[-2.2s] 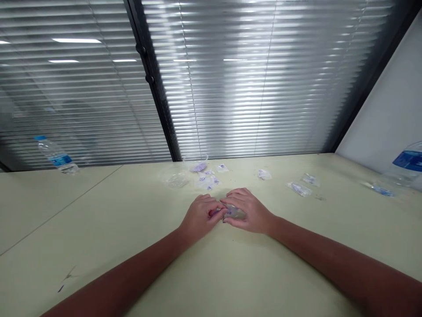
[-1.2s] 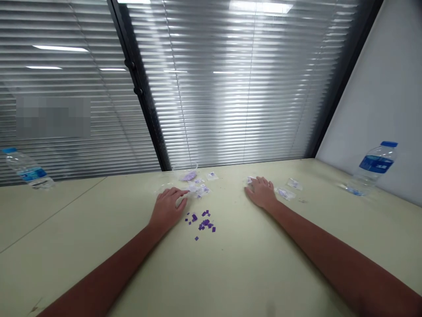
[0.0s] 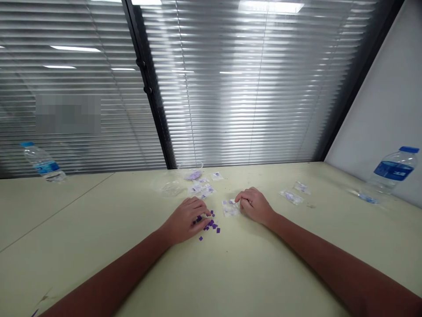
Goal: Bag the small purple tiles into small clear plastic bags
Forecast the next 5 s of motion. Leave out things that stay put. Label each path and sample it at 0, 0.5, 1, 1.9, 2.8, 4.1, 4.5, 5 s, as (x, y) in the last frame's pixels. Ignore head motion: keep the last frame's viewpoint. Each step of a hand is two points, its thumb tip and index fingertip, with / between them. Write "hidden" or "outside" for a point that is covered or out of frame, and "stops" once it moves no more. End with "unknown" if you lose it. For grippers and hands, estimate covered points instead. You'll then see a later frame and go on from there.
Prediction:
small purple tiles: (208, 224) (210, 226) (212, 227) (216, 228) hidden (209, 224) (209, 223) (212, 225)
small clear plastic bag: (230, 208) (225, 212) (227, 216) (229, 216) (246, 189) (237, 203) (236, 203) (228, 217)
left hand: (210, 219)/(212, 219) (214, 228)/(217, 223) (215, 228)/(225, 217) (214, 226)/(226, 214) (237, 226)/(241, 214) (211, 222)/(215, 220) (213, 220)/(212, 222) (220, 218)/(218, 223)
right hand: (244, 201)/(236, 206) (236, 217)/(221, 206) (233, 225)/(221, 210) (225, 229)/(223, 212) (238, 189)/(241, 188) (230, 206)/(233, 199) (228, 208)/(231, 201) (221, 228)/(223, 215)

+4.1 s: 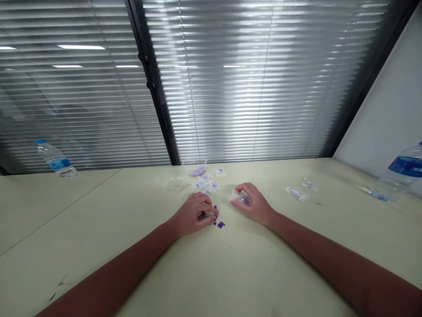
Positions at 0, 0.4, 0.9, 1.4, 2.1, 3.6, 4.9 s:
small clear plastic bag: (241, 198) (240, 199) (231, 212) stops
left hand: (214, 217)/(219, 215) (217, 215)/(215, 217) (224, 213)/(221, 218) (217, 213)/(221, 214) (218, 216)/(218, 217) (214, 211)/(214, 213) (225, 206)/(221, 215)
right hand: (233, 201)/(237, 194) (232, 204)/(235, 196) (225, 222)/(226, 210) (226, 217)/(228, 206) (226, 217)/(228, 207) (226, 214)/(227, 205) (225, 219)/(225, 207)

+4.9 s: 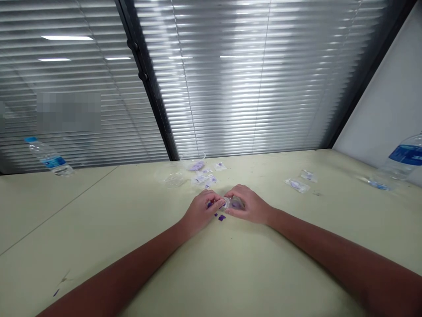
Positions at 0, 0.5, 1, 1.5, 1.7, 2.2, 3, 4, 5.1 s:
left hand: (224, 200)/(221, 209) (218, 198)/(215, 206) (214, 208)/(214, 209) (215, 207)/(217, 206) (215, 206)/(217, 206) (216, 208)/(222, 205) (217, 207)/(223, 203) (218, 208)/(225, 203) (221, 209)/(226, 206)

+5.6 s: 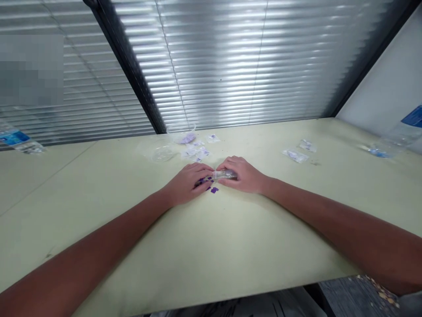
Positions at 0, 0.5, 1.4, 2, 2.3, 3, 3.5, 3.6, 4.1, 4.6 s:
small clear plastic bag: (224, 175) (223, 177) (223, 175) (222, 165) (228, 154) (220, 151) stops
small clear plastic bag: (296, 156) (296, 156) (296, 156) (296, 156) (296, 156) (296, 156) (246, 177) (243, 177) (233, 173) (233, 174)
left hand: (211, 182)/(216, 179) (212, 182)/(217, 178) (212, 182)/(217, 179) (212, 182)/(218, 173) (211, 181)/(217, 172) (211, 181)/(216, 173) (204, 189)/(218, 178) (204, 186)/(216, 175) (204, 182)/(209, 180) (215, 189)/(212, 190)
right hand: (219, 182)/(219, 174) (220, 181)/(218, 174) (219, 181)/(218, 174) (225, 169)/(223, 161) (235, 160)/(234, 156) (261, 144)/(272, 134) (251, 172)/(239, 162) (250, 180)/(236, 161) (230, 189)/(225, 169) (227, 188)/(223, 172)

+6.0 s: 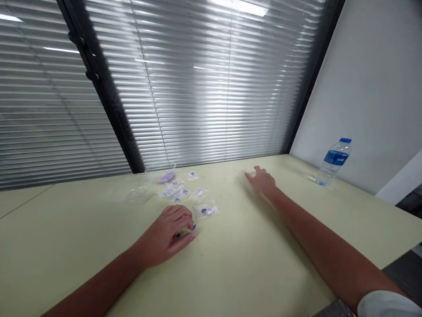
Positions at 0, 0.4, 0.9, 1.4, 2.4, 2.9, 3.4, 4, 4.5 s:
small purple tiles: (186, 232) (183, 225) stops
small clear plastic bag: hidden (233, 189) (230, 192) (229, 192) (202, 217) (200, 223) (201, 222) stops
left hand: (192, 233)/(191, 233) (174, 223)/(180, 224) (174, 219)/(179, 219) (166, 225)/(171, 220) (185, 211)/(181, 222) (198, 220)/(191, 232) (187, 213)/(190, 226) (174, 202)/(164, 217) (172, 200)/(156, 225)
right hand: (249, 173)/(255, 170) (232, 193)/(225, 184) (224, 199)/(223, 187) (221, 196)/(224, 192) (192, 232)/(196, 213) (190, 237)/(195, 221) (191, 234)/(192, 217) (195, 229)/(196, 217) (195, 231)/(197, 218)

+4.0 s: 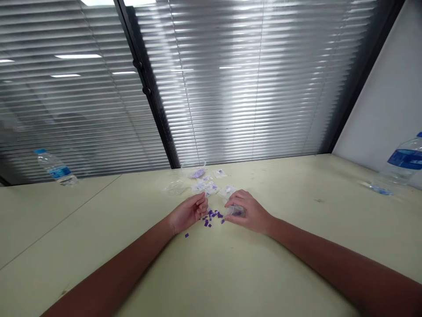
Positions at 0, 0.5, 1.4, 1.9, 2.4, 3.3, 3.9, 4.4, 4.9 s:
left hand: (206, 193)/(198, 206) (205, 191)/(192, 212) (195, 189)/(189, 205) (203, 209)/(195, 214) (205, 207)/(191, 214) (207, 206)/(195, 213) (209, 206)/(197, 214) (211, 209)/(199, 214) (212, 210)/(199, 215)

